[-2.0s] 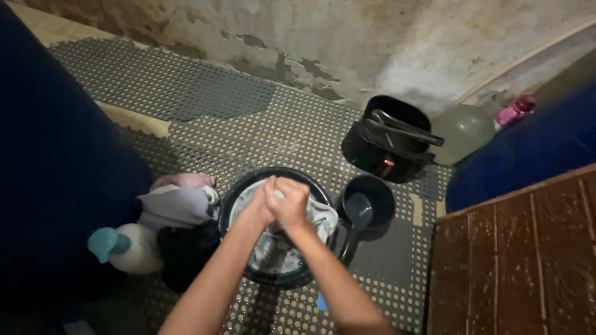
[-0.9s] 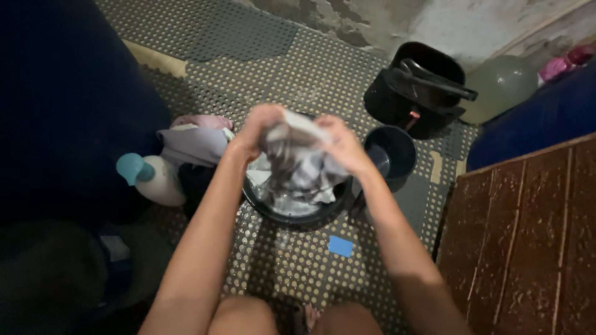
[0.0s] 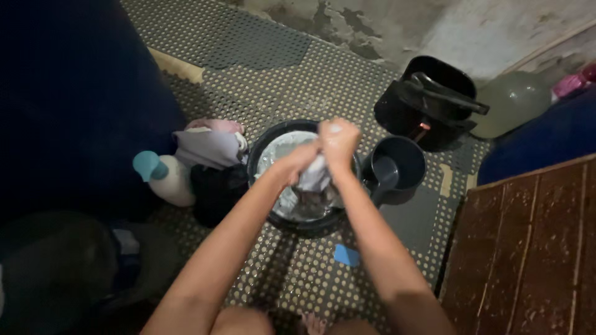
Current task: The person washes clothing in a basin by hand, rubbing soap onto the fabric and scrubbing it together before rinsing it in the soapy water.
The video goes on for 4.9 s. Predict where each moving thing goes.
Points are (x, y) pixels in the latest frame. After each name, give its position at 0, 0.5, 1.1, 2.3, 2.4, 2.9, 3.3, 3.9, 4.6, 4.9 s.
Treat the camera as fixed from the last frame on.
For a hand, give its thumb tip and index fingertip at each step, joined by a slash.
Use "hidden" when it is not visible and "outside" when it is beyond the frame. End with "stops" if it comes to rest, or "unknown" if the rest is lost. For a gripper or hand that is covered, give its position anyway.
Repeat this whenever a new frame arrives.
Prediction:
grey and white striped garment: (307, 177) (305, 180) (316, 165) (309, 174) (310, 176) (310, 178) (298, 166) (320, 182) (304, 172) (301, 173)
left hand: (323, 143)/(329, 154) (282, 164)/(278, 164) (279, 138)/(307, 144) (274, 154)/(285, 151) (276, 149)/(288, 153) (303, 143)/(301, 144) (302, 204)/(291, 183) (292, 169)/(287, 163) (296, 207)/(293, 202) (291, 205)/(290, 200)
right hand: (326, 121)/(328, 131) (327, 172)/(340, 166) (302, 171)/(313, 157) (263, 162)/(268, 148) (283, 139)/(292, 129) (317, 131)/(328, 131) (314, 205)/(324, 187) (361, 168)/(359, 166) (311, 185)/(330, 156) (301, 195)/(315, 170)

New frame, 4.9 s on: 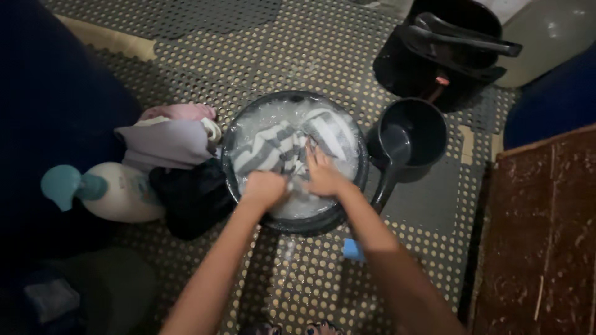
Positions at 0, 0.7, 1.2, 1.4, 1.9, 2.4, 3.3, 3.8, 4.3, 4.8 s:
grey and white striped garment: (293, 151) (294, 157) (295, 152) (295, 160) (300, 152) (287, 158) (306, 151) (317, 149) (287, 158) (293, 160)
left hand: (285, 190)/(285, 184) (279, 124)/(295, 132) (305, 160)/(296, 166) (291, 203)/(268, 179) (282, 186)/(270, 185) (292, 137)/(303, 141) (274, 173)/(266, 164) (232, 151)/(230, 144) (302, 193)/(309, 181) (292, 179)/(289, 178)
right hand: (297, 177)/(311, 145) (288, 132)/(280, 128) (326, 137)/(334, 134) (331, 179)/(332, 163) (307, 206)/(311, 191) (274, 126)/(284, 129) (305, 180)/(306, 159) (402, 140)/(398, 127) (322, 187)/(310, 164) (330, 158)/(334, 151)

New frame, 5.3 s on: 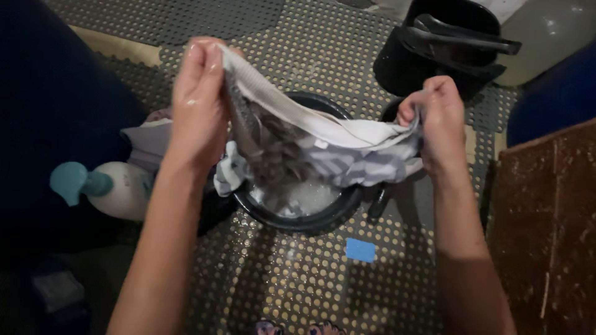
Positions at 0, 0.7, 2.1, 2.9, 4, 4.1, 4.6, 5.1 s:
grey and white striped garment: (303, 144) (290, 159) (291, 157) (291, 156) (294, 142) (288, 145) stops
left hand: (210, 60)/(224, 64) (284, 147)/(280, 142) (269, 135)/(258, 130) (242, 127)/(242, 128) (273, 117)/(293, 118) (278, 121)/(295, 126) (272, 109)/(268, 119) (289, 168)/(281, 146)
right hand: (420, 92)/(424, 85) (308, 162)/(311, 138) (327, 122)/(327, 121) (329, 157)/(339, 152) (262, 129)/(275, 130) (284, 100)/(289, 99) (310, 95)/(323, 105) (296, 159)/(306, 148)

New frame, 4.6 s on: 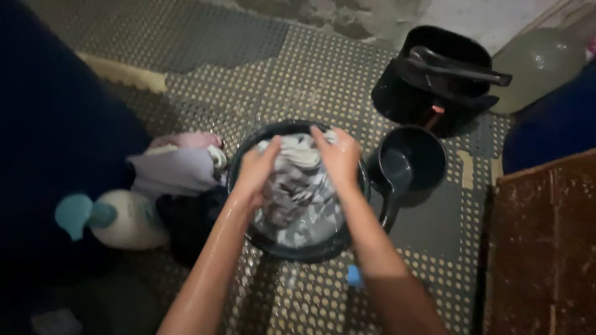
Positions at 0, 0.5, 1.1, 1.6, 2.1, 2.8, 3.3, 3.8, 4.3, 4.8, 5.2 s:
grey and white striped garment: (298, 179) (293, 173) (300, 179) (295, 184) (294, 198) (298, 194) (296, 179) (297, 183) (303, 186) (293, 187) (293, 178)
left hand: (278, 145)/(273, 153) (294, 198)/(285, 176) (280, 158)/(295, 158) (300, 173)/(303, 177) (280, 191)/(277, 184) (269, 164)/(285, 161) (293, 220)/(274, 198) (261, 162)/(265, 170) (303, 161)/(310, 161) (288, 238)/(287, 178) (280, 200)/(283, 181)
right hand: (314, 131)/(328, 140) (300, 189)/(310, 177) (258, 180)/(267, 181) (295, 169)/(302, 170) (301, 186)/(309, 181) (259, 177)/(264, 170) (303, 233)/(309, 228) (339, 222)/(342, 206) (290, 163)/(300, 174) (303, 232)/(309, 181) (306, 217)/(313, 202)

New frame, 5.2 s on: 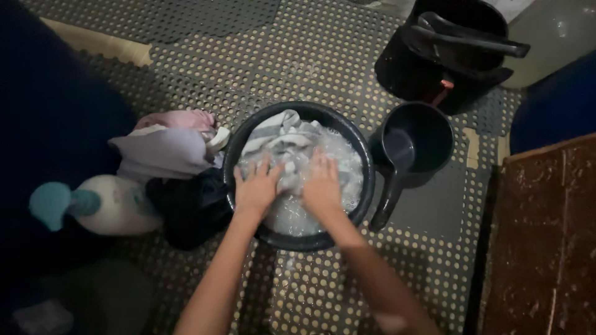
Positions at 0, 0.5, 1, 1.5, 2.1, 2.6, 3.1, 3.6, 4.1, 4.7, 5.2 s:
grey and white striped garment: (291, 158) (295, 173) (301, 167) (292, 181) (297, 172) (287, 174) (289, 183) (284, 180) (284, 180) (302, 185) (303, 184)
left hand: (277, 181)/(280, 161) (260, 145)/(274, 139) (275, 137)/(291, 140) (278, 142)/(280, 144) (276, 151)/(299, 149) (298, 167)/(307, 171) (302, 169)/(297, 161) (236, 143)/(265, 138) (290, 151)/(302, 155) (300, 164)/(313, 165) (320, 177)/(302, 166)
right hand: (304, 199)/(311, 183) (287, 162)/(290, 149) (271, 146)/(282, 157) (293, 158)/(296, 141) (271, 179)/(286, 169) (301, 143)/(312, 150) (326, 138)/(310, 147) (321, 145)/(315, 147) (286, 154)/(291, 163) (338, 140)/(322, 145) (341, 192)/(339, 176)

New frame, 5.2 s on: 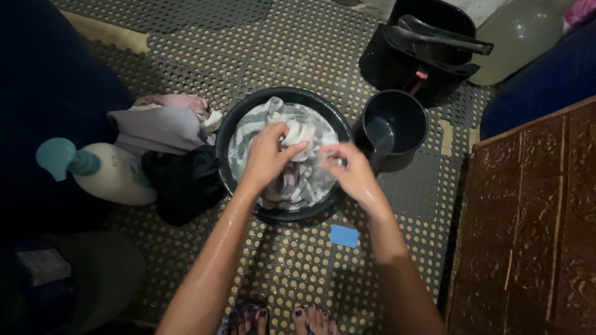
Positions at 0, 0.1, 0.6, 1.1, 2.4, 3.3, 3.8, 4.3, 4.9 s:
grey and white striped garment: (289, 154) (289, 152) (277, 150) (283, 157) (281, 146) (282, 146) (279, 149) (275, 146) (268, 144)
blue soap bar: (344, 235) (344, 235) (344, 235) (340, 236) hidden hidden hidden (306, 156) hidden
left hand: (304, 145)/(288, 136) (319, 154)/(303, 149) (335, 187)/(325, 183) (310, 170)/(304, 166) (273, 130)/(297, 127) (257, 107)/(282, 112) (273, 115)/(301, 126) (290, 126)/(286, 128) (267, 134)/(288, 119)
right hand: (324, 161)/(322, 147) (326, 171)/(323, 159) (338, 225)/(344, 210) (331, 242)/(336, 232) (271, 126)/(279, 101) (259, 116)/(263, 103) (299, 105)/(295, 95) (299, 121)/(293, 123) (254, 155)/(251, 129)

